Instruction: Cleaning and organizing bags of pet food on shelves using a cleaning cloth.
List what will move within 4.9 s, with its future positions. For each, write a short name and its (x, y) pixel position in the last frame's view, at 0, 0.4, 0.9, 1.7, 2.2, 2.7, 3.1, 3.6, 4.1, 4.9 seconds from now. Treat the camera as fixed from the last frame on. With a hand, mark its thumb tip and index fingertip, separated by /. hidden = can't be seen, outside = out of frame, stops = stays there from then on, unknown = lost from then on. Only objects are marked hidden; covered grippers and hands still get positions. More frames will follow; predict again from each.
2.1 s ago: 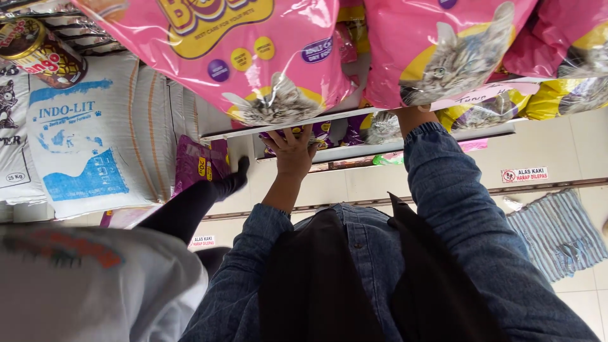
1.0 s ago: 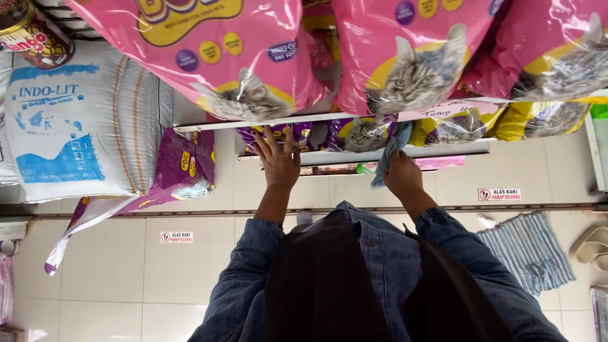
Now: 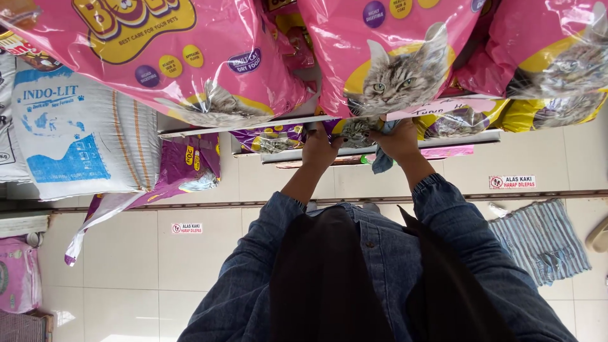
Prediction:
purple Bolt cat food bag: (354, 131) (353, 139) (351, 146) (378, 194) (478, 198) (461, 160) (359, 50) (354, 68) (348, 63) (366, 36)
blue cleaning cloth: (385, 150) (394, 152) (392, 166) hidden hidden hidden (577, 101) (321, 22) outside (351, 85)
left hand: (343, 139)/(317, 118) (337, 154)/(318, 140) (337, 174)/(317, 143) (322, 213)/(347, 193) (327, 205)/(342, 156) (309, 255)/(352, 185) (313, 171)/(299, 122) (317, 159)/(297, 117) (317, 159)/(297, 117) (314, 159)/(301, 120)
right hand: (367, 136)/(383, 119) (377, 146)/(386, 127) (376, 158)/(385, 145) (386, 206)/(382, 201) (516, 244)/(531, 234) (536, 140)/(568, 110) (544, 130)/outside (310, 90)/(276, 53) (317, 45)/outside (330, 165)/(291, 136)

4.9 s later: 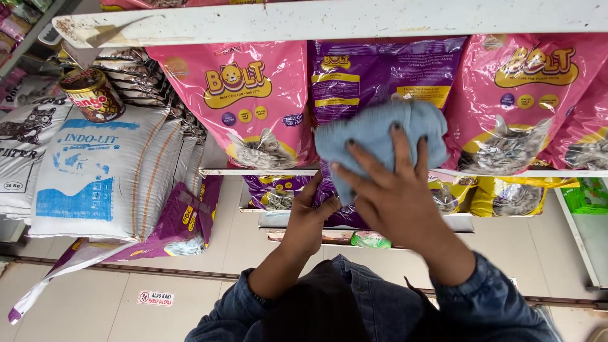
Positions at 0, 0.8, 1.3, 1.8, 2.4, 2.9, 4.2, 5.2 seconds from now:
purple Bolt cat food bag: (385, 119) (375, 142) (375, 135) (374, 135) (379, 139) (375, 146) (382, 137) (422, 124)
blue cleaning cloth: (382, 141) (386, 96) (353, 215) (381, 164) (458, 211) (381, 129) (393, 129) (463, 169)
left hand: (337, 199)/(329, 169) (342, 198)/(332, 169) (333, 205)/(329, 179) (334, 207)/(324, 174) (337, 203)/(328, 174) (338, 205)/(329, 175) (392, 211)/(383, 159) (494, 268)/(482, 197)
right hand: (357, 197)/(335, 168) (371, 147)/(348, 114) (396, 227)/(381, 207) (363, 183)/(386, 152) (402, 154)/(432, 143) (336, 163)/(349, 114) (433, 206)/(413, 190) (493, 202)/(462, 157)

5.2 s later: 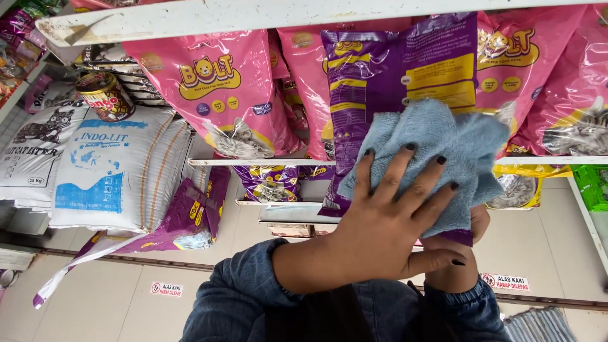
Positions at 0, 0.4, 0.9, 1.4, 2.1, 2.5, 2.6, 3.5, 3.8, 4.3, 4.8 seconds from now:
purple Bolt cat food bag: (404, 119) (415, 131) (415, 121) (424, 137) (419, 133) (418, 128) (418, 128) (422, 139) (418, 140) (426, 140) (400, 132)
blue cleaning cloth: (429, 161) (388, 78) (423, 155) (416, 98) (424, 140) (426, 180) (426, 181) (368, 123) (342, 152) (364, 170) (360, 161)
left hand: (456, 261)/(447, 190) (395, 126)/(383, 88) (473, 240)/(469, 183) (468, 141)/(445, 111) (462, 187)/(432, 173) (429, 220)/(434, 186) (429, 222)/(438, 184) (399, 181)/(361, 127) (389, 200)/(338, 145) (401, 232)/(357, 162) (388, 259)/(357, 164)
right hand: (470, 197)/(447, 152) (460, 199)/(446, 155) (478, 193)/(455, 145) (466, 197)/(451, 158) (463, 201)/(446, 161) (473, 199)/(447, 173) (474, 198)/(448, 174) (449, 198)/(439, 167) (449, 202)/(441, 168) (438, 218)/(456, 165) (383, 222)/(428, 178)

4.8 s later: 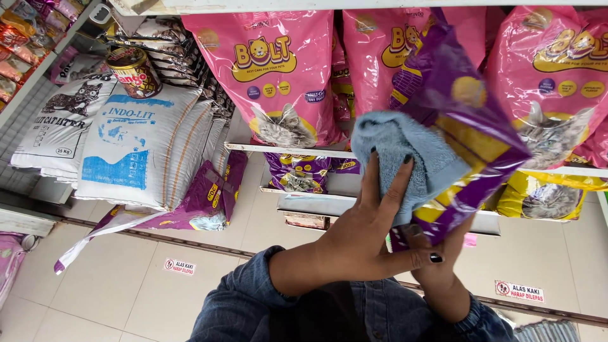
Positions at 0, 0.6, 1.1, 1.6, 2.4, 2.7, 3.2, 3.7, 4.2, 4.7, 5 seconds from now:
purple Bolt cat food bag: (451, 133) (382, 103) (381, 132) (378, 203) (366, 179) stops
blue cleaning cloth: (404, 160) (333, 170) (303, 168) (350, 179) (333, 175) (339, 170) (341, 169) (327, 173) (385, 235) (456, 199) (456, 185)
left hand: (425, 263)/(400, 163) (383, 196)/(366, 151) (331, 177)/(327, 163) (341, 227)/(348, 208) (342, 179)/(335, 169) (345, 170)/(335, 170) (347, 170)/(337, 166) (329, 182)/(321, 170) (385, 270)/(384, 244) (380, 274)/(386, 249) (367, 274)/(371, 251)
right hand: (417, 225)/(469, 184) (358, 235)/(371, 190) (401, 204)/(450, 162) (377, 232)/(399, 209) (375, 193)/(397, 173) (372, 183)/(385, 169) (375, 186)/(392, 171) (390, 227)/(407, 206) (381, 248)/(381, 234) (449, 204)/(469, 196) (432, 187)/(453, 172)

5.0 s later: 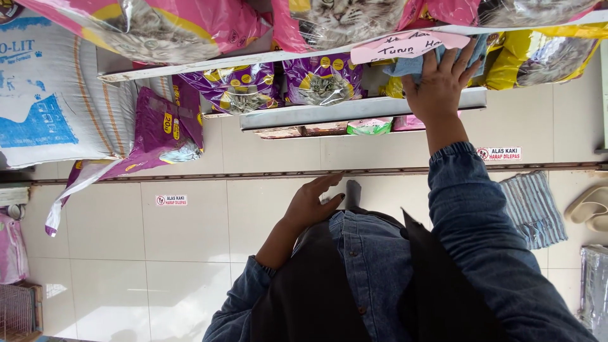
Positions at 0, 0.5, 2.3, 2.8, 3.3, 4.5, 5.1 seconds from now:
blue cleaning cloth: (432, 62) (418, 62) (412, 69) (413, 74) (418, 63) (407, 71) (469, 80)
right hand: (402, 73)/(427, 44) (398, 81)/(413, 45) (410, 97)/(415, 76) (414, 100)/(420, 78) (418, 61)/(427, 42) (413, 61)/(416, 35) (468, 97)/(482, 73)

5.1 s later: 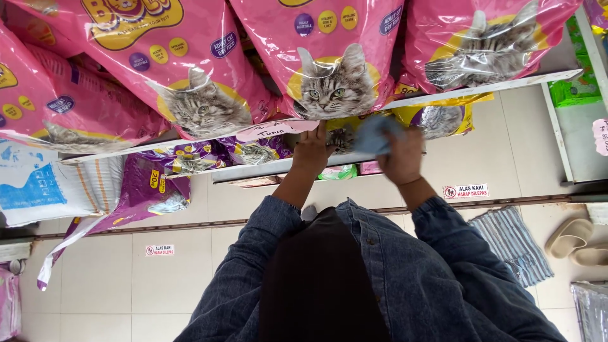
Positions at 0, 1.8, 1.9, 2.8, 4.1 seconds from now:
blue cleaning cloth: (377, 136) hidden hidden (307, 68) (310, 68)
left hand: (332, 148)/(320, 118) (333, 144)/(316, 112) (333, 144)/(316, 112) (313, 176)/(306, 154) (250, 200)/(250, 186)

